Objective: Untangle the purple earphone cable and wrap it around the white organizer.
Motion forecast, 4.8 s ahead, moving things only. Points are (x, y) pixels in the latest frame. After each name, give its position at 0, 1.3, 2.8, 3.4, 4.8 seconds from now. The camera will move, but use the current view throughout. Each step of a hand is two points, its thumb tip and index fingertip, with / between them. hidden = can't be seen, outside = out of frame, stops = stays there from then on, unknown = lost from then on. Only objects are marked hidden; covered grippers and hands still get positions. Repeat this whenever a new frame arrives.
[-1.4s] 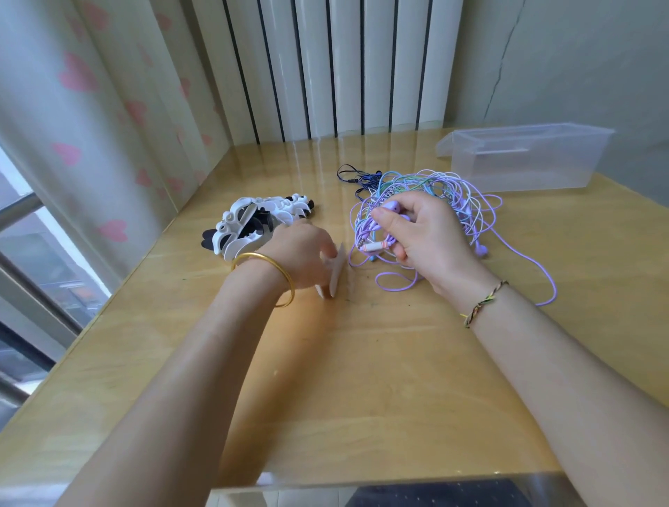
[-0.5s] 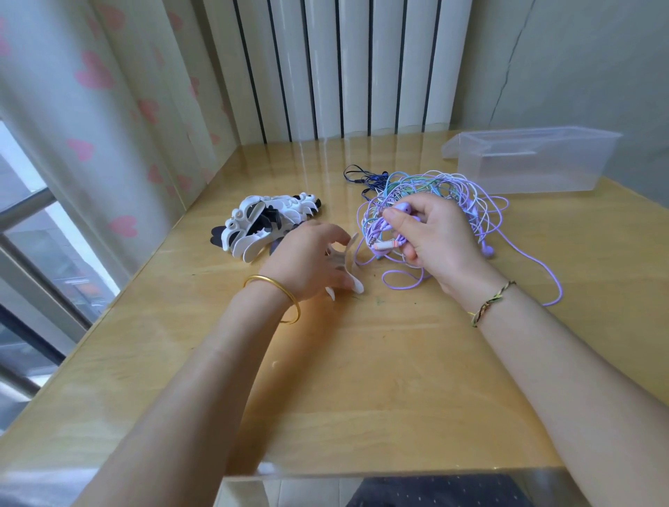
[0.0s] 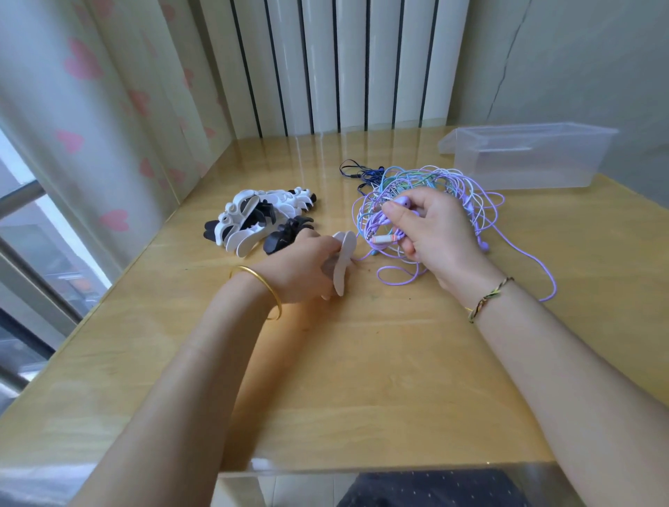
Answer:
white cable organizer: (342, 262) (434, 229) (415, 221) (418, 232) (409, 225)
purple earphones: (395, 220) (453, 182) (446, 193) (443, 196) (422, 197)
left hand: (333, 288)/(340, 263) (458, 242)/(426, 231) (435, 220)/(426, 220) (442, 226)/(437, 218) (403, 204)/(407, 182)
right hand: (386, 204)/(395, 213) (474, 166)/(472, 185) (445, 167)/(448, 170) (442, 168)/(440, 174) (426, 182)/(425, 203)

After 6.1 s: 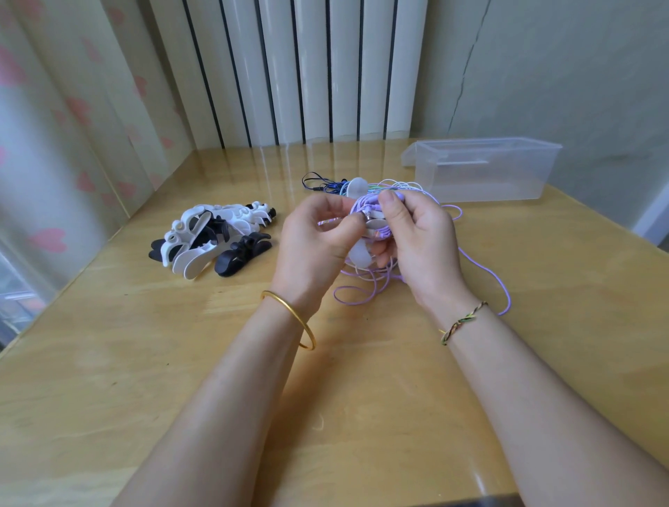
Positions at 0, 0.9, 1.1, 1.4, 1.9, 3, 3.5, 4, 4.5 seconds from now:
white cable organizer: (362, 224) (377, 213) (377, 213) (371, 213) (362, 205) (359, 224) (367, 222) (364, 222) (345, 216)
purple earphones: (374, 213) (379, 221) (379, 222) (375, 223) (364, 203) (356, 236) (362, 229) (363, 229) (360, 222)
left hand: (358, 216)/(361, 212) (363, 236)/(373, 208) (369, 235)/(373, 207) (366, 236)/(362, 206) (351, 228)/(351, 198) (354, 207)/(368, 219) (338, 204)/(339, 214) (347, 204)/(361, 194) (344, 193)/(351, 205)
right hand: (385, 190)/(375, 212) (387, 180)/(382, 206) (390, 186)/(386, 196) (387, 190)/(378, 182) (372, 209)/(359, 176) (374, 223)/(357, 201) (369, 205)/(370, 209) (369, 209)/(373, 208) (372, 209)/(361, 205)

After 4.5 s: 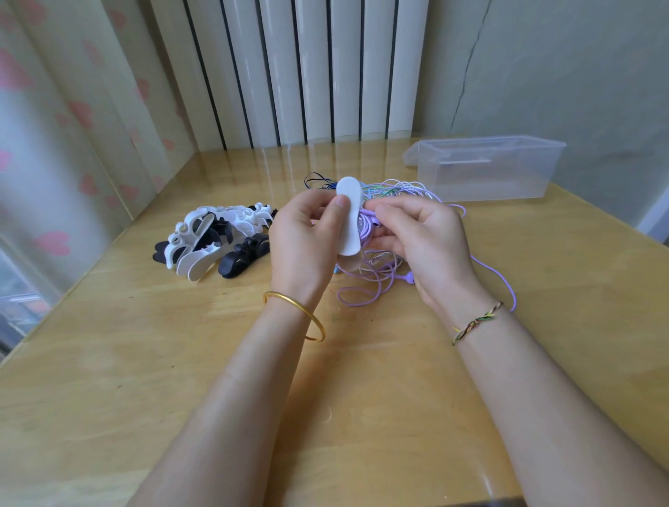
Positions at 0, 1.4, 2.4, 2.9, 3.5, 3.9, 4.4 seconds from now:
white cable organizer: (349, 216) (405, 161) (464, 167) (464, 186) (471, 180) (478, 173) (478, 173)
purple earphones: (364, 223) (412, 166) (455, 178) (453, 198) (459, 191) (465, 184) (465, 184)
purple earphones: (490, 269) (490, 269) (490, 269) (490, 269) (490, 269) (517, 294) (532, 197)
left hand: (348, 194)/(354, 206) (391, 139)/(386, 157) (439, 145)/(439, 148) (441, 155)/(445, 154) (417, 159)/(425, 153) (402, 226)/(412, 218) (425, 175)/(441, 143)
right hand: (375, 209)/(365, 205) (408, 176)/(422, 167) (460, 158)/(469, 153) (466, 180)/(468, 175) (462, 165)/(448, 163) (428, 269)/(454, 270) (479, 170)/(487, 168)

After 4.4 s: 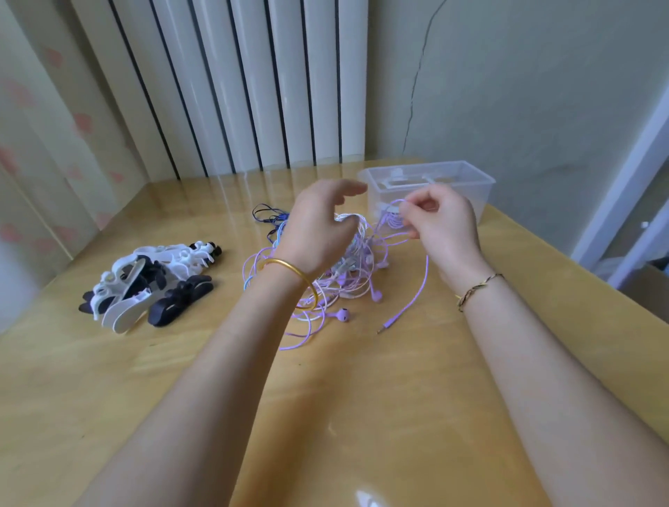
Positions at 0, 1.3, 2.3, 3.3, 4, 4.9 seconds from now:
purple earphones: (418, 251) (380, 311) (396, 224) (390, 204) (390, 275) (397, 219)
tangled bunch of earphones: (334, 270) (315, 258) (324, 268) (327, 263) (324, 255) (308, 258)
left hand: (347, 216)/(361, 185) (280, 211)/(292, 203) (363, 227)/(364, 216) (327, 207)/(338, 206) (309, 214)/(310, 203) (315, 201)/(321, 173)
right hand: (401, 207)/(405, 207) (344, 279)/(360, 303) (398, 212)/(390, 224) (420, 189)/(413, 201) (384, 207)/(394, 214) (355, 196)/(353, 209)

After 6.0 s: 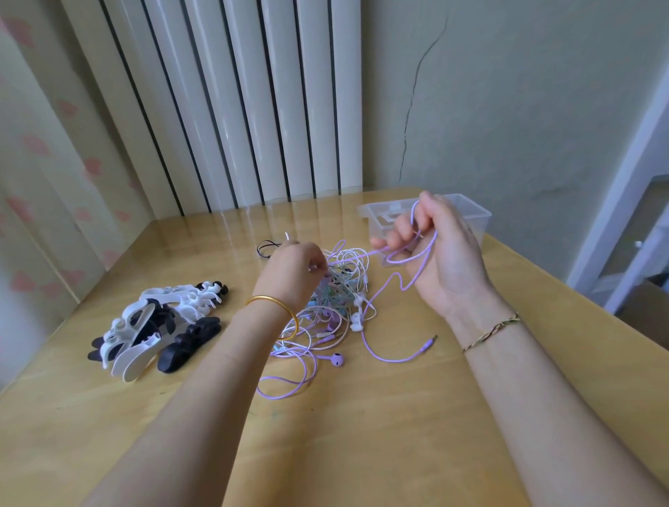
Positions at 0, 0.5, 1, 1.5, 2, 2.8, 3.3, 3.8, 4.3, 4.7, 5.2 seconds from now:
purple earphones: (406, 256) (378, 244) (395, 278) (365, 204) (376, 198) (383, 232) (439, 319) (487, 346) (420, 329) (425, 320) (411, 291)
tangled bunch of earphones: (326, 301) (331, 306) (323, 302) (310, 301) (308, 301) (286, 303) stops
left hand: (322, 266)/(324, 264) (334, 255)/(338, 253) (317, 261)/(321, 254) (294, 266)/(303, 245) (314, 264)/(318, 236) (349, 219)/(353, 225) (423, 330)/(423, 333) (405, 359)/(399, 352) (383, 283)/(390, 281) (367, 276)/(376, 272) (372, 264)/(388, 272)
right hand: (413, 196)/(424, 224) (361, 239)/(375, 249) (377, 229)/(392, 226) (346, 200)/(347, 207) (356, 155)/(357, 156) (359, 228)/(374, 244) (439, 291)/(452, 301) (468, 331)/(477, 332) (407, 251)/(423, 279) (376, 265)/(372, 276) (381, 248)/(378, 256)

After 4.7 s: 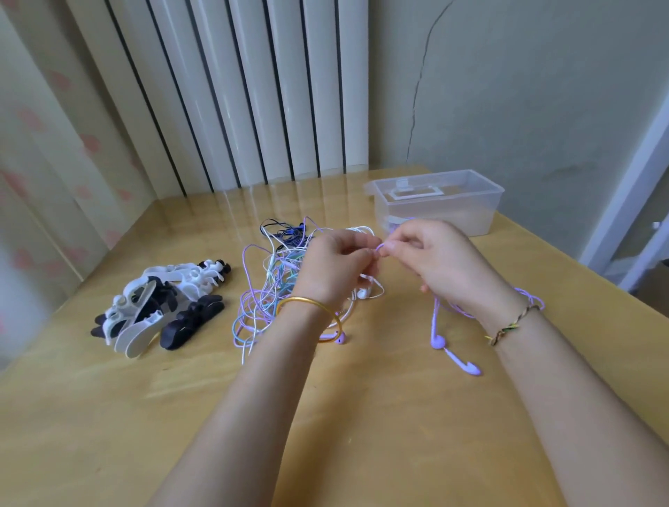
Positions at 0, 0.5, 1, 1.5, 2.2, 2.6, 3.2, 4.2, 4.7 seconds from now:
purple earphones: (434, 298) (419, 268) (411, 278) (434, 284) (418, 296) (440, 276) (435, 280) (415, 270) (369, 262)
left hand: (373, 252)/(383, 248) (378, 240)/(395, 248) (358, 216)/(365, 208) (397, 233)/(423, 240) (358, 210)/(371, 202) (394, 232)/(413, 249) (384, 227)/(385, 242) (365, 204)/(383, 215) (356, 219)/(370, 219)
right hand: (383, 241)/(379, 253) (388, 223)/(384, 232) (373, 247)/(373, 261) (420, 211)/(413, 222) (377, 266)/(376, 287) (419, 215)/(417, 227) (404, 228)/(400, 240) (392, 236)/(386, 210) (369, 271)/(375, 295)

